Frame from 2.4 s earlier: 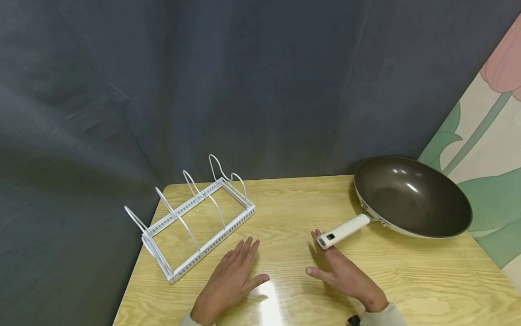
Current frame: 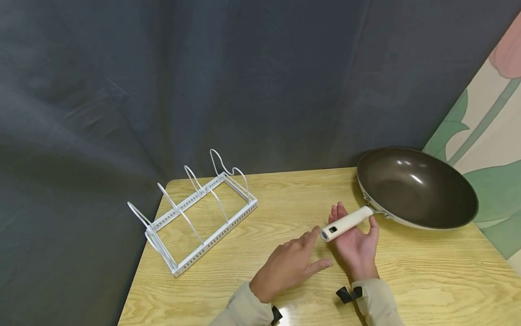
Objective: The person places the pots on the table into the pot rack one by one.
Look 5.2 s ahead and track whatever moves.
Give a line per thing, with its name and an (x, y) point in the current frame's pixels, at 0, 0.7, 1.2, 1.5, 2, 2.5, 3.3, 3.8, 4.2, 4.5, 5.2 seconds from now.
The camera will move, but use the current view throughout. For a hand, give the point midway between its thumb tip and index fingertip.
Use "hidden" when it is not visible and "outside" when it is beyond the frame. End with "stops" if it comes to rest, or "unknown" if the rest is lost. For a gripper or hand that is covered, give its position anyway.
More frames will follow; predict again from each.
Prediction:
left hand: (331, 243) (339, 237) (345, 234) (348, 231) (357, 225) (354, 230) (351, 235) (348, 243) (348, 246) (349, 248) (350, 252)
right hand: (361, 209) (365, 202) (365, 199) (368, 196) (370, 194) (369, 195) (366, 201) (370, 212) (368, 214) (370, 218) (370, 220)

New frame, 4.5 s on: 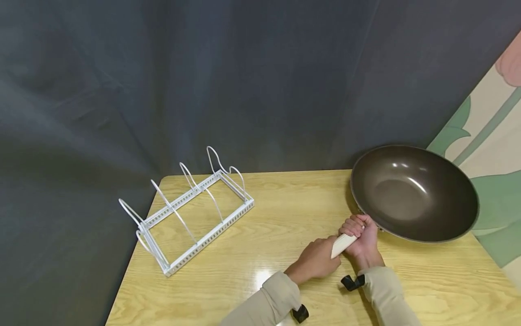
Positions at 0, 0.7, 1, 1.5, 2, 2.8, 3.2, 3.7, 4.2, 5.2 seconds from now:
white wok with dark interior: (410, 196) (421, 192) (427, 189) (429, 184) (426, 177) (400, 161) (387, 157) (363, 152) (340, 152) (307, 147)
left hand: (345, 252) (346, 256) (345, 257) (341, 256) (336, 257) (324, 258) (320, 263) (312, 266) (306, 273) (299, 276)
right hand: (367, 222) (368, 225) (367, 224) (364, 224) (356, 224) (336, 222) (328, 223) (315, 225) (302, 230) (284, 232)

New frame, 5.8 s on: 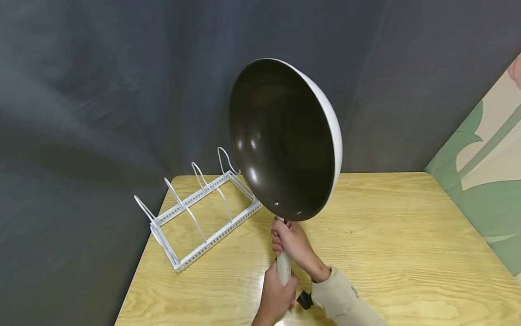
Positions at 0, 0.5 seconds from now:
white wok with dark interior: (285, 144) (257, 145)
right hand: (280, 230) (269, 232)

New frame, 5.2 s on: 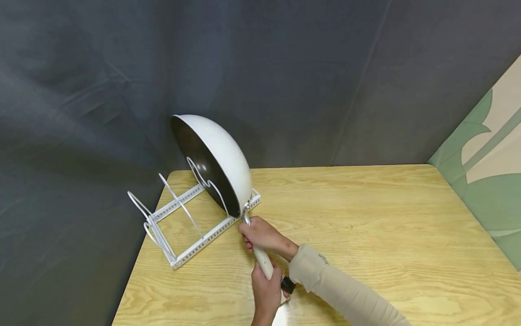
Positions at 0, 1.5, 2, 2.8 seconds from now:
right hand: (249, 235) (247, 237) (250, 241) (258, 246)

